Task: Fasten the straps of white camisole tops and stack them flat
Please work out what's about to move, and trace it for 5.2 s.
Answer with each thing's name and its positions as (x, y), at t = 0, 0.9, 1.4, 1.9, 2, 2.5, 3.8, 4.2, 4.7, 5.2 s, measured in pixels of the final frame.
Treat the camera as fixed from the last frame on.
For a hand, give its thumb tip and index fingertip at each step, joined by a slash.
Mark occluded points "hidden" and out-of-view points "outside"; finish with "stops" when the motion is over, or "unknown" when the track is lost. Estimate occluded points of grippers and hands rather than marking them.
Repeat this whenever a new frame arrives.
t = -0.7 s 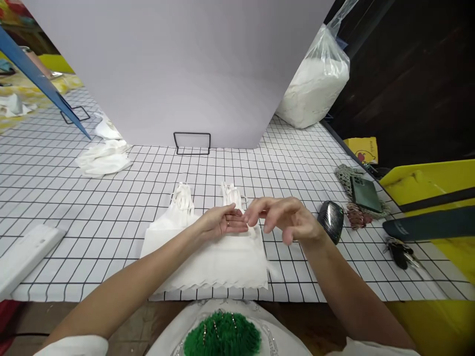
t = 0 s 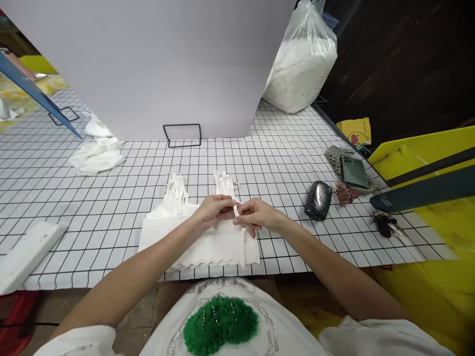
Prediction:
left hand: (237, 203)/(234, 203) (235, 202)/(233, 202) (232, 198)/(232, 198) (230, 213)/(232, 210) (230, 213)/(231, 211) (227, 208)/(226, 216) (219, 223)/(216, 220) (221, 221)/(220, 222) stops
right hand: (231, 225)/(244, 226) (237, 226)/(240, 230) (236, 232)/(239, 237) (239, 188)/(244, 198) (239, 188)/(244, 198) (236, 185)/(244, 196) (223, 212)/(224, 215) (221, 215)/(222, 218) stops

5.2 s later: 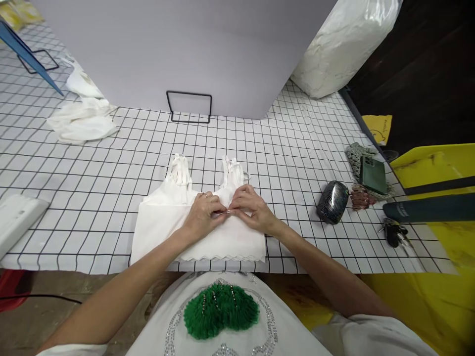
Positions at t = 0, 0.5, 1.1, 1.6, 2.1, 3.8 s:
flat stack of white camisole tops: (200, 228) (200, 229) (199, 225) (202, 227) (202, 227) (242, 87)
left hand: (229, 212)/(226, 215) (229, 213)/(225, 216) (227, 214)/(235, 217) (216, 233)/(232, 216) (152, 227)/(137, 210) unknown
right hand: (230, 209)/(230, 213) (235, 208)/(237, 216) (225, 147)/(234, 160) (239, 166)/(227, 163) (268, 220)/(271, 208) (293, 91)/(290, 88)

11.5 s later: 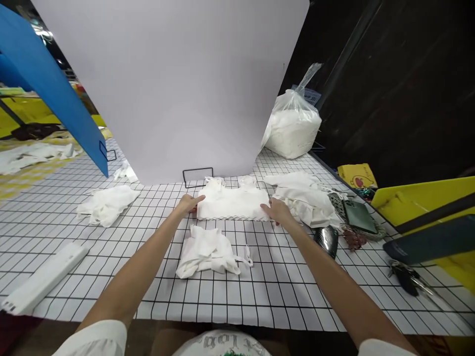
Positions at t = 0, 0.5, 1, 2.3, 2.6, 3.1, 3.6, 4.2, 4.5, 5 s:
flat stack of white camisole tops: (233, 203) (233, 202) (212, 200) stops
single white camisole top: (208, 252) (208, 252) (208, 252) (229, 232) (236, 242) (233, 243) (231, 243) (239, 229) (237, 215) (238, 175)
right hand: (261, 203)/(267, 204) (255, 203)/(262, 202) (234, 204)/(238, 196) (248, 221)/(253, 216) (259, 228)/(259, 223) (238, 240)/(238, 241) (239, 267)/(243, 265) (266, 201)/(266, 202) (292, 183)/(289, 183) (291, 154)/(298, 155)

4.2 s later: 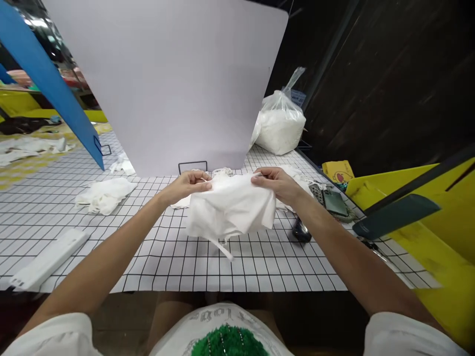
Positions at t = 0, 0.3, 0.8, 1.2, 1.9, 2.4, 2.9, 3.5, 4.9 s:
single white camisole top: (230, 206) (228, 194) (229, 162) (224, 155) (217, 250) (220, 254) (216, 248) (219, 254) (218, 254)
left hand: (213, 184)/(210, 187) (197, 190)/(195, 193) (183, 133)/(176, 137) (177, 143)/(171, 140) (185, 217)/(187, 215) (193, 192)/(193, 190) (201, 198)/(202, 198) (210, 214)/(214, 215) (210, 220)/(210, 224)
right hand: (251, 180)/(252, 183) (272, 165)/(271, 168) (273, 143)/(279, 145) (267, 155)/(270, 153) (231, 211)/(229, 212) (201, 187)/(198, 189) (215, 187)/(222, 193) (217, 232)/(214, 228) (207, 231)/(210, 234)

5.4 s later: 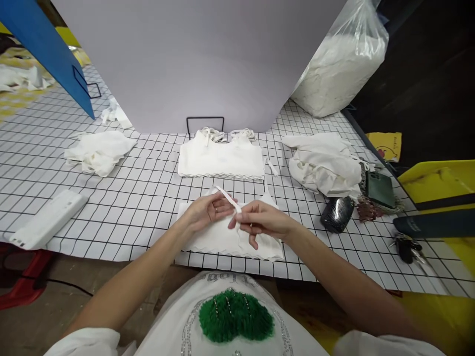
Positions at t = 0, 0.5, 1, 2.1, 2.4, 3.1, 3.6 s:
left hand: (222, 191)/(229, 196) (229, 205)/(232, 210) (217, 189)/(214, 190) (214, 194)/(212, 197) (205, 213)/(201, 204) (203, 211)/(202, 214) (204, 211)/(203, 215)
right hand: (236, 221)/(233, 232) (232, 187)/(229, 196) (225, 181)/(229, 182) (213, 193)/(215, 196) (218, 198)/(219, 202) (209, 202)/(210, 209) (206, 204)/(210, 211)

